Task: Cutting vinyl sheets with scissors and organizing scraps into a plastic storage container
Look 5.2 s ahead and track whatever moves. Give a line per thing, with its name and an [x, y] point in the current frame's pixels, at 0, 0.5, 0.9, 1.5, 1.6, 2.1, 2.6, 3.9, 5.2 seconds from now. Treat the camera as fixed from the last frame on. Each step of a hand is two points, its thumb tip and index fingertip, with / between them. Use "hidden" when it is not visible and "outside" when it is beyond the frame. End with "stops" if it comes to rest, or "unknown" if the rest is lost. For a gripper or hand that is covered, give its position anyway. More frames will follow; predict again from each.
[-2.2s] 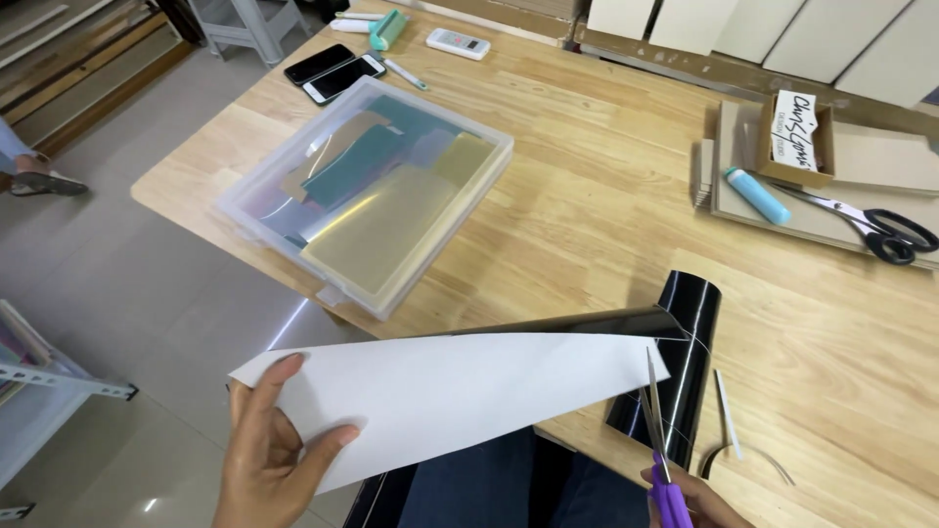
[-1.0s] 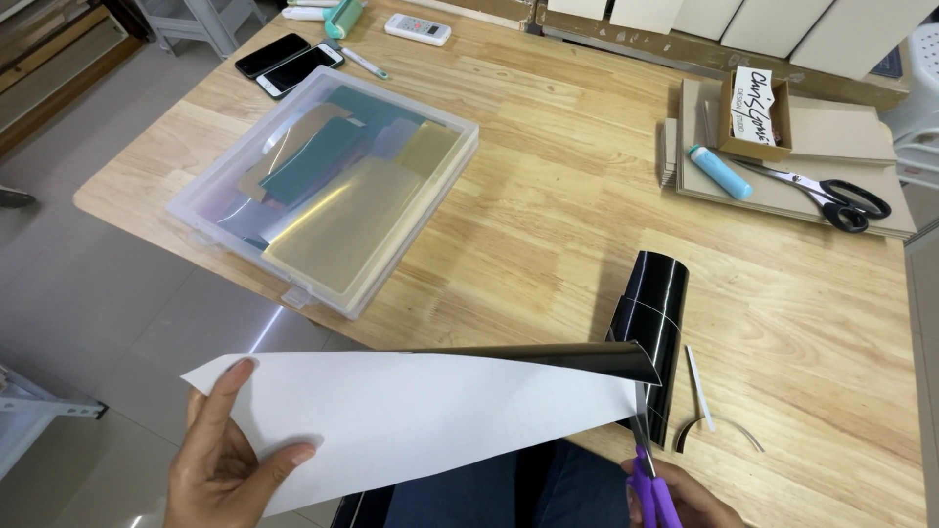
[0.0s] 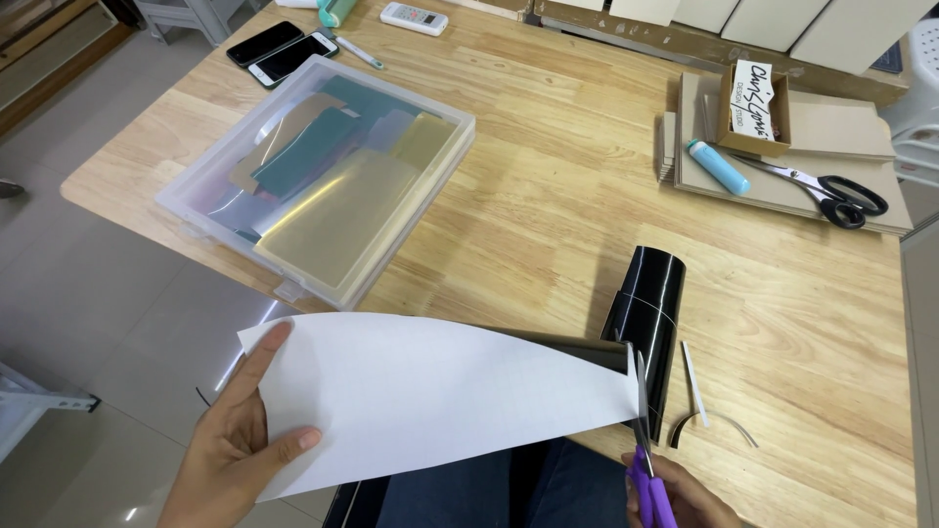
purple-handled scissors: [644, 455] [643, 458] [639, 460] [636, 459] [635, 459] [634, 465] [643, 480] [708, 422] [793, 410]
black vinyl sheet with white backing: [433, 393] [432, 389] [417, 407] [411, 404] [412, 405] [417, 405] [452, 416] [543, 415] [563, 421]
left hand: [316, 433]/[283, 328] [312, 434]/[268, 329] [303, 451]/[251, 343] [298, 452]/[245, 344] [299, 452]/[246, 342] [300, 450]/[251, 339] [327, 452]/[293, 342] [429, 420]/[420, 317] [463, 423]/[463, 310]
right hand: [656, 506]/[623, 463] [653, 514]/[624, 466] [656, 519]/[622, 471] [649, 519]/[621, 473] [646, 521]/[621, 474] [643, 527]/[624, 474] outside/[637, 473] [691, 513]/[686, 456] [747, 480]/[754, 415]

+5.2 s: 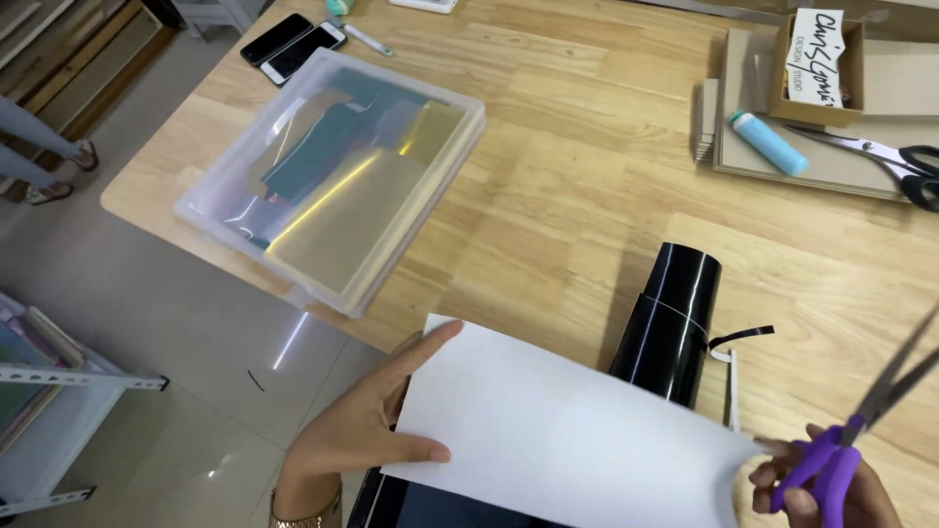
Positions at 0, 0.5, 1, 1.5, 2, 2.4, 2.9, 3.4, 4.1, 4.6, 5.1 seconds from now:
purple-handled scissors: [851, 431] [647, 435] [721, 407] [659, 455] [612, 491] [610, 492] [618, 488] [620, 498] hidden hidden [633, 446]
black vinyl sheet with white backing: [572, 440] [504, 478] [565, 391] [499, 287] [514, 326] [534, 348] [521, 346] [518, 365] [521, 374] [519, 369] [542, 389]
left hand: [451, 451]/[457, 325] [388, 478]/[443, 345] [505, 479]/[494, 400] [465, 419]/[432, 352] [480, 441]/[460, 356] [504, 469]/[465, 365] [491, 451]/[452, 357] [496, 468]/[462, 356] [502, 478]/[465, 363] [510, 476]/[467, 361] [522, 491]/[488, 373]
right hand: [789, 508]/[802, 433] [623, 488]/[642, 433] [625, 458]/[659, 413] unknown

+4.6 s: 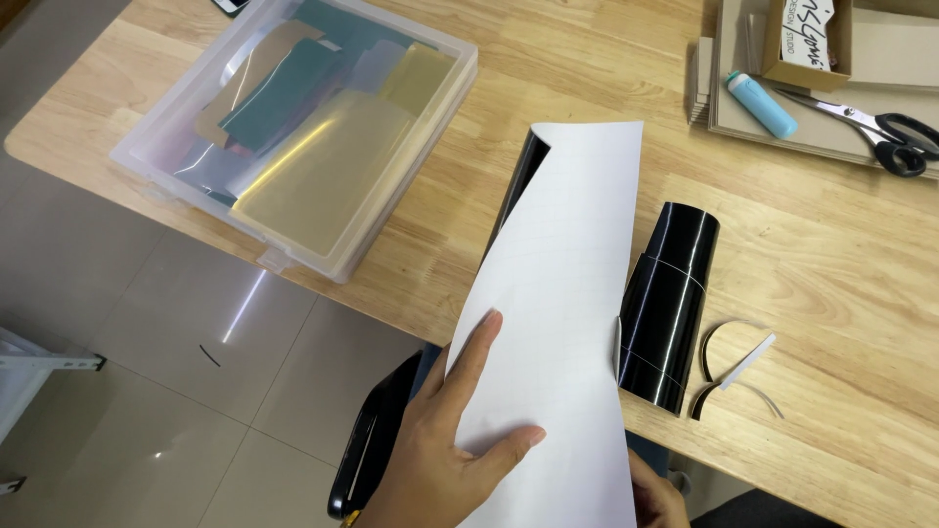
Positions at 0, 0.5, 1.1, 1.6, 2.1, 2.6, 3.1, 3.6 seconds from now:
purple-handled scissors: hidden [634, 397] [631, 381] [643, 380] [647, 388] [647, 401] [681, 397] [735, 396]
black vinyl sheet with white backing: [546, 323] [566, 342] [565, 346] [574, 357] [577, 357] [574, 358] [602, 381] [648, 382]
left hand: [538, 431]/[492, 315] [548, 445]/[511, 328] [548, 450]/[511, 334] [555, 466]/[523, 345] [557, 470]/[525, 353] [559, 470]/[525, 350] [573, 489]/[555, 367] [584, 448]/[600, 386]

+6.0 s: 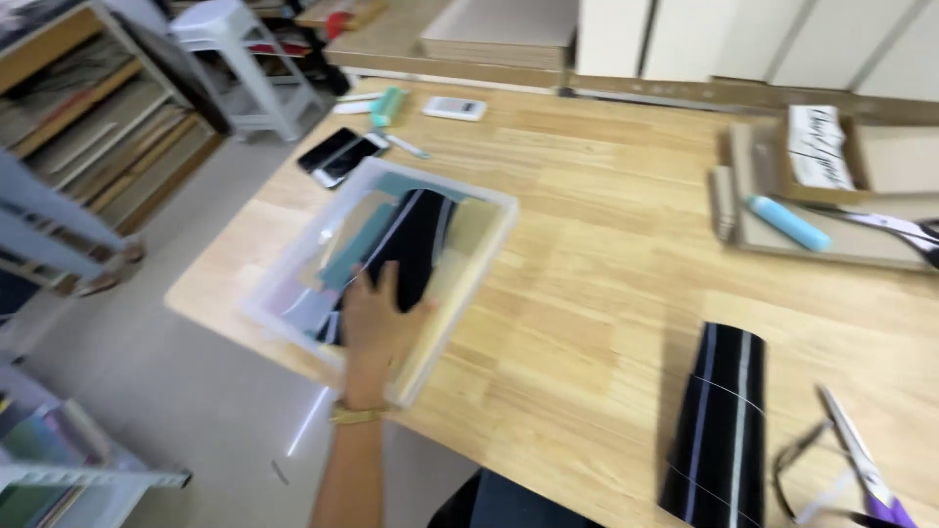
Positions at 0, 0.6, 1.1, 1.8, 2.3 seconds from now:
purple-handled scissors: [873, 481] [873, 481] [873, 481] [884, 496] [920, 499]
black vinyl sheet with white backing: [399, 257] [581, 330] [566, 364] hidden hidden
stack of curled black vinyl sheets: [719, 425] [724, 426] [612, 343] [614, 275] [617, 262]
long thin black-and-white vinyl strip: hidden [715, 405] [715, 405] [715, 405] [768, 446]
left hand: [433, 303]/[390, 264] [574, 376]/[538, 311] [543, 386]/[526, 334] [628, 372]/[617, 308] [718, 447]/[714, 385]
right hand: [857, 516]/[873, 474] outside/[733, 463] [583, 428]/[590, 375] outside outside

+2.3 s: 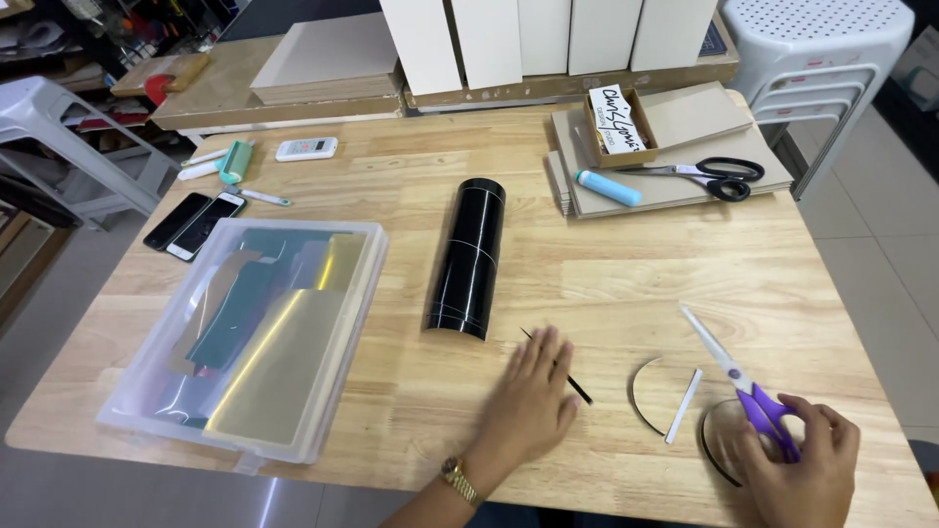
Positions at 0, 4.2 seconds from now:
purple-handled scissors: [742, 383] [563, 325]
left hand: [585, 395]/[573, 342] [567, 375]/[562, 387]
right hand: [742, 429]/[781, 400] outside

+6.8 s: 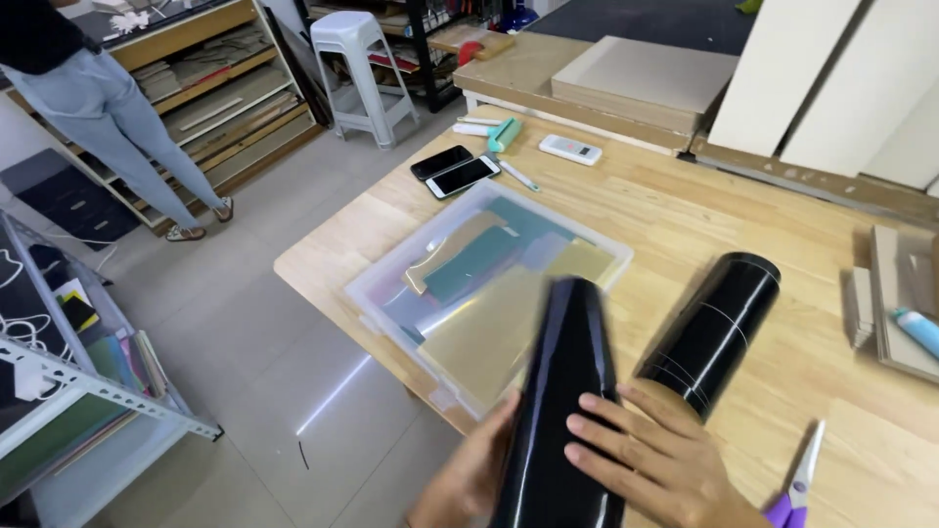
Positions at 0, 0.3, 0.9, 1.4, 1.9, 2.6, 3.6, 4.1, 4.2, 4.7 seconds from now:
purple-handled scissors: [798, 488] [798, 488] [798, 488] [798, 488] [798, 488] hidden outside outside outside outside
wide creased black vinyl sheet with white backing: [565, 411] [519, 311] [530, 304] [679, 386] [717, 449] outside outside outside outside outside
left hand: [519, 389]/[568, 410] [520, 273]/[504, 250] [508, 280]/[488, 258] [623, 348]/[629, 280] [660, 401]/[620, 416] [710, 502]/[715, 455] [551, 452]/[698, 472] [534, 509]/[691, 510] outside/[671, 511] outside
right hand: [611, 486]/[565, 449] [593, 321]/[558, 305] [581, 322]/[547, 308] [861, 430]/[757, 452] [795, 493]/[817, 526] outside outside outside unknown

